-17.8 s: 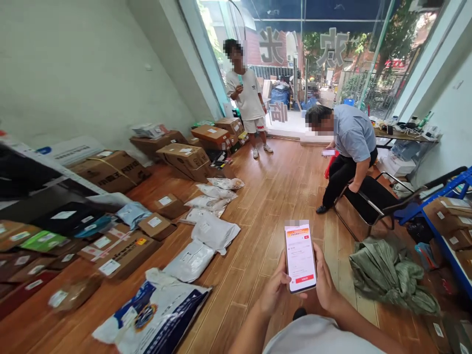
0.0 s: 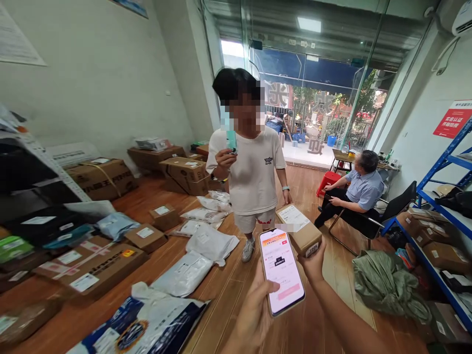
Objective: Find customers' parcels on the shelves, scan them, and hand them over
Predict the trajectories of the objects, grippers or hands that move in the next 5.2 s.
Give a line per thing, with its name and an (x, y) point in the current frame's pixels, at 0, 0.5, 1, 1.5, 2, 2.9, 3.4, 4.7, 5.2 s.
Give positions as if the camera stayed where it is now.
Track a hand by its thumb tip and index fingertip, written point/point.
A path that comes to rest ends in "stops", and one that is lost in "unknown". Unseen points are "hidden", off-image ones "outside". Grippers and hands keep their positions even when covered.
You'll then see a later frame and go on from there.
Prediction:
smartphone: (281, 270) (262, 283) (289, 283) (331, 283) (362, 285) (365, 287) (359, 282) (356, 283) (356, 285)
small cardboard box with white label: (299, 229) (284, 228) (370, 167) stops
left hand: (281, 284)/(272, 247) (252, 298)/(257, 259) (276, 301)/(278, 264) (324, 298)/(309, 261) (362, 300)/(334, 263) (362, 303)/(340, 267) (358, 314)/(329, 264) (357, 319)/(325, 266) (348, 317)/(329, 268)
right hand: (299, 254)/(318, 236) (285, 245)/(304, 228) unknown

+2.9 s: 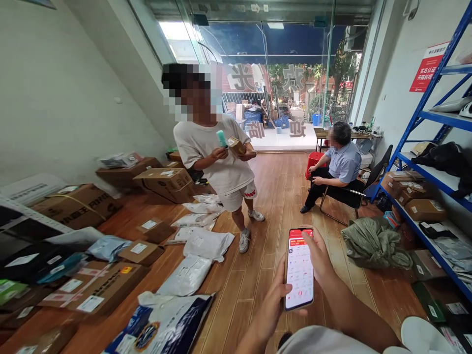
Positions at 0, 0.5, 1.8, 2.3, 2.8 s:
smartphone: (299, 267) (296, 264) (294, 265) (293, 267) (289, 268)
left hand: (290, 285)/(286, 251) (286, 296)/(276, 250) (287, 299)/(274, 253) (279, 299)/(277, 254) (277, 299)/(273, 254)
right hand: (302, 233)/(300, 233) (303, 269)/(293, 250) (296, 260)/(292, 252) (315, 262)/(304, 240) (307, 297)/(299, 255)

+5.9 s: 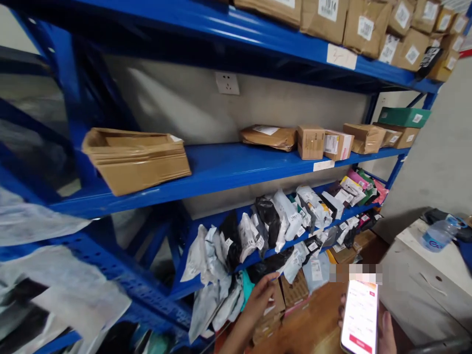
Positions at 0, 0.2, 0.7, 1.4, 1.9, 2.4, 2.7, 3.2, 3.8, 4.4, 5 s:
smartphone: hidden (336, 278) (335, 231) (292, 168) (271, 161) (271, 165) stops
black plastic parcel with white label: (231, 239) (231, 239) (231, 239) (231, 239) (231, 239) (226, 233) (222, 237) (255, 232) (258, 238) (250, 248) (223, 243)
left hand: (278, 287)/(279, 278) (277, 262)/(278, 258) (278, 235)/(275, 237) (273, 251)/(270, 250) (195, 266)/(194, 261) (217, 252)/(193, 254) (216, 253)/(196, 257) (227, 247)/(208, 251) (214, 239)/(204, 248) (207, 245)/(213, 242) (204, 250)/(208, 239)

